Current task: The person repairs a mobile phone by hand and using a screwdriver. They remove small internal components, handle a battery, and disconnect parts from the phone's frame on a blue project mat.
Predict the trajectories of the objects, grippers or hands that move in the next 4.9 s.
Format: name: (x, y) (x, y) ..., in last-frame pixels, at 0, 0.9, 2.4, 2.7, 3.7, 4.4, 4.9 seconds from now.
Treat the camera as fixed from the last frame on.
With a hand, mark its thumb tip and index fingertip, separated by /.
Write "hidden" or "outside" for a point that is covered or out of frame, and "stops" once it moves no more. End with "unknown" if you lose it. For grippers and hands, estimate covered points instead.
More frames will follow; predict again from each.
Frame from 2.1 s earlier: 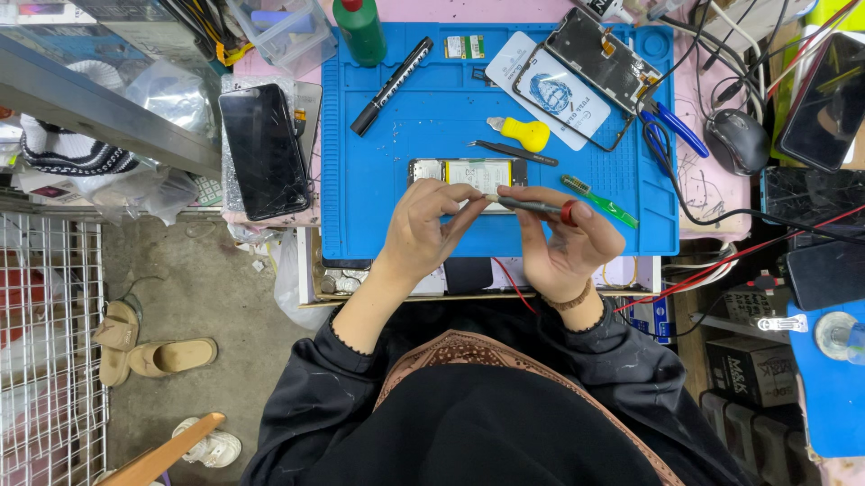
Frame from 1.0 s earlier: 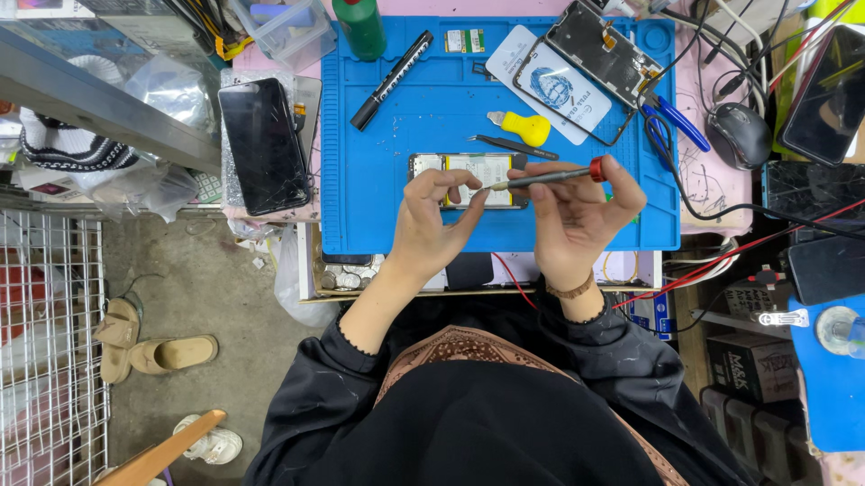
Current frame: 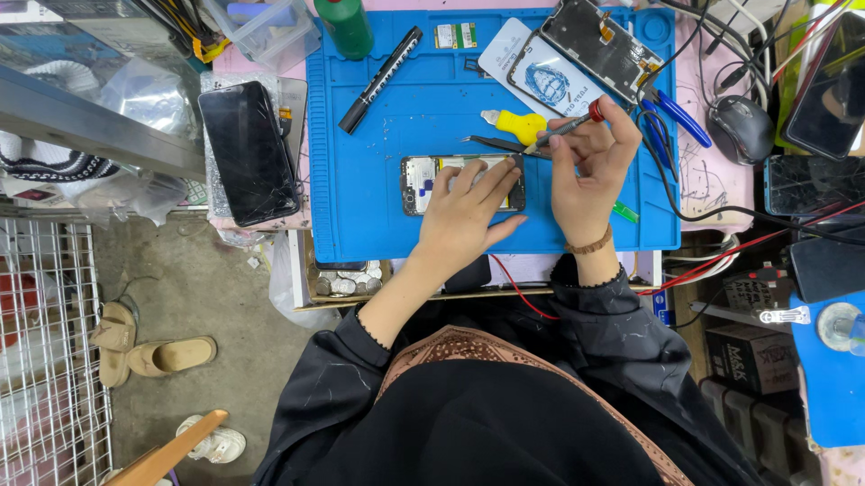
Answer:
gray precision screwdriver with red cap: (565, 128) (529, 123) (534, 131) (533, 127) (543, 122) (552, 121) (546, 134)
left hand: (524, 219)/(515, 170) (524, 217)/(515, 167) (524, 217)/(516, 169) (528, 218)/(521, 170) (525, 215)/(516, 168) (525, 212)/(522, 183) (366, 168)/(366, 156)
right hand: (554, 140)/(603, 106) (514, 135)/(538, 90) (528, 127)/(546, 97) (534, 127)/(550, 96) (532, 143)/(560, 98) (544, 142)/(572, 98) (532, 141)/(564, 108)

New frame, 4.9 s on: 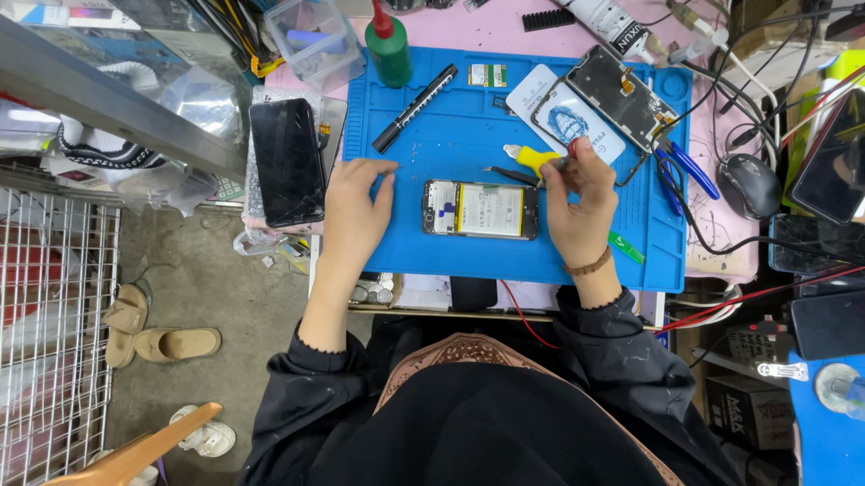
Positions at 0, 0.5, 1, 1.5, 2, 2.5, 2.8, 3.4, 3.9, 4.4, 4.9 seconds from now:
gray precision screwdriver with red cap: (562, 165) (582, 187) (619, 204) (604, 247) (592, 296) (589, 303) (589, 299) (589, 302) (591, 286) (599, 199) (585, 191)
left hand: (391, 179)/(393, 168) (418, 180)/(417, 170) (423, 173)/(419, 168) (491, 244)/(494, 245) (506, 283)/(518, 290) (505, 282)/(519, 290) (506, 283)/(516, 295) (512, 290)/(519, 297) (500, 286)/(510, 282) (488, 254)/(484, 247) (490, 247)/(491, 233)
right hand: (548, 169)/(581, 142) (566, 195)/(616, 174) (598, 207)/(662, 197) (584, 254)/(664, 236) (572, 295)/(654, 287) (565, 300)/(646, 306) (565, 299)/(645, 295) (567, 299)/(646, 298) (571, 287)/(653, 277) (582, 210)/(640, 184) (571, 202)/(619, 172)

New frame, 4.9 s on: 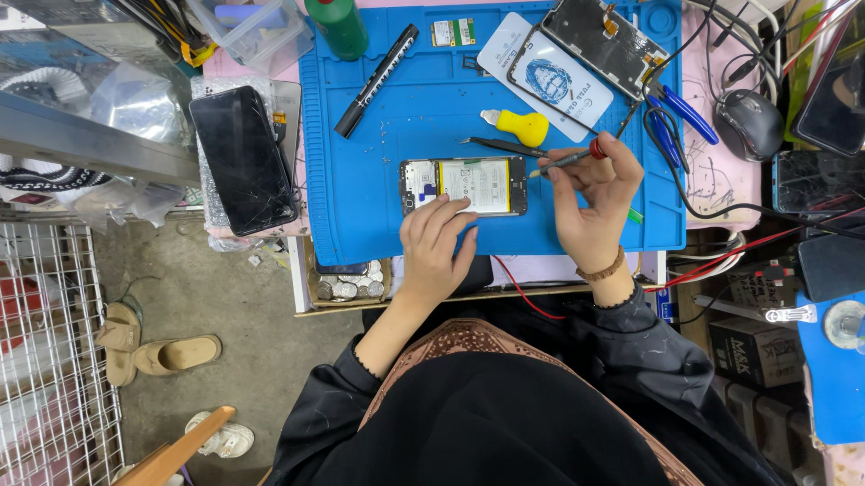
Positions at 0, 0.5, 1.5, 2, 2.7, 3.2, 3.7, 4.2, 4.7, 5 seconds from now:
gray precision screwdriver with red cap: (568, 161) (582, 159) (581, 147) (566, 154) (551, 157) (549, 156) (528, 153) (546, 166) (591, 163) (581, 205)
left hand: (473, 230)/(472, 216) (472, 228)/(471, 216) (472, 229)/(471, 215) (472, 229)/(471, 215) (472, 229)/(471, 215) (472, 231)/(471, 215) (457, 237)/(458, 222) (357, 159)/(355, 148) (377, 157)/(373, 158) (434, 183)/(444, 188)
right hand: (554, 173)/(603, 136) (562, 168)/(625, 133) (564, 148)/(629, 113) (549, 166)/(603, 130) (545, 166)/(577, 139) (556, 166)/(573, 136) (528, 167)/(542, 137) (537, 164)/(571, 140) (575, 168)/(638, 146) (567, 204)/(640, 203)

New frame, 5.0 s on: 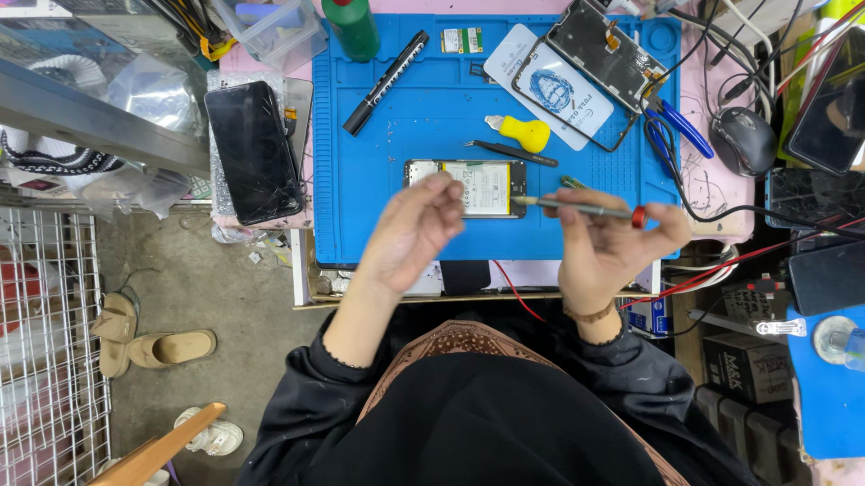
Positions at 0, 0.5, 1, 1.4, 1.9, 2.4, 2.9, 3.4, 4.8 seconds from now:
gray precision screwdriver with red cap: (580, 208) (554, 237) (555, 237) (554, 237) (550, 245) (549, 253) (589, 180) (576, 178) (534, 177)
left hand: (439, 183)/(448, 187) (473, 200)/(488, 204) (471, 202)/(487, 206) (473, 203)/(491, 206) (476, 206)/(493, 207) (475, 208)/(492, 204) (504, 230)/(511, 209) stops
right hand: (566, 207)/(635, 208) (537, 234)/(606, 248) (541, 232)/(608, 251) (543, 230)/(607, 248) (533, 236)/(597, 264) (532, 242)/(593, 275) (578, 180)/(640, 163) (568, 179)/(622, 158) (517, 169)/(546, 131)

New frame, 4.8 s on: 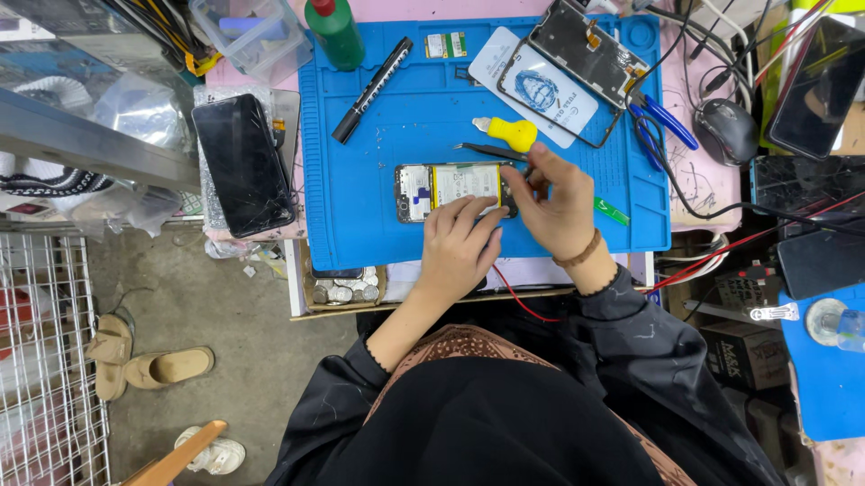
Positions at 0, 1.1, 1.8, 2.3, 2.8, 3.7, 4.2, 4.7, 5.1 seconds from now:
gray precision screwdriver with red cap: (523, 181) (515, 179) (528, 183) (562, 175) (529, 198) (504, 181) (457, 167) (438, 164) (435, 165)
left hand: (498, 233)/(503, 211) (371, 159)/(368, 143) (383, 166)/(380, 162) (401, 170)/(379, 152) (437, 210)/(411, 187) (431, 205)/(406, 181) (395, 205)/(379, 192) (391, 202)/(381, 182) (394, 206)/(383, 183)
right hand: (506, 173)/(531, 135) (505, 187)/(519, 161) (516, 184)/(549, 159) (549, 184)/(610, 164) (510, 206)/(592, 180) (490, 193)/(556, 158) (454, 183)/(491, 139) (434, 181)/(458, 136) (430, 183)/(453, 138)

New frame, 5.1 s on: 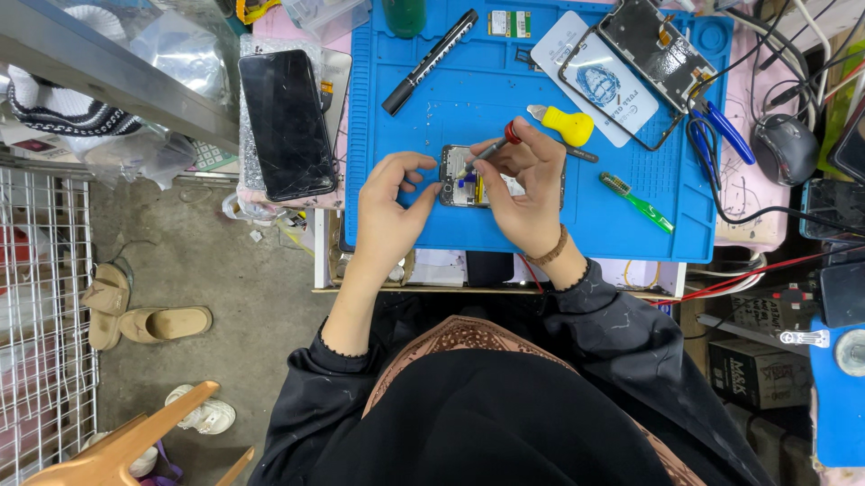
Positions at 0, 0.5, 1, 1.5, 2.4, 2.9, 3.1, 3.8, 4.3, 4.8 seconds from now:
gray precision screwdriver with red cap: (491, 150) (463, 160) (446, 152) (452, 145) (457, 163) (496, 150) (536, 142) (538, 157) (560, 166) (554, 181)
left hand: (438, 188)/(431, 162) (438, 188)/(431, 164) (443, 178)/(445, 159) (452, 173)/(445, 156) (408, 153)/(409, 127) (408, 133)/(409, 116) (420, 116)/(417, 109) (437, 119)/(431, 115) (448, 138)/(460, 143) (457, 152)/(472, 153)
right hand: (481, 168)/(518, 124) (463, 181)/(462, 140) (444, 181)/(449, 141) (457, 178)/(461, 144) (457, 175)/(462, 144) (477, 166)/(518, 134) (524, 150)/(583, 115) (528, 159)/(584, 125) (546, 166)/(603, 156) (537, 181)/(596, 175)

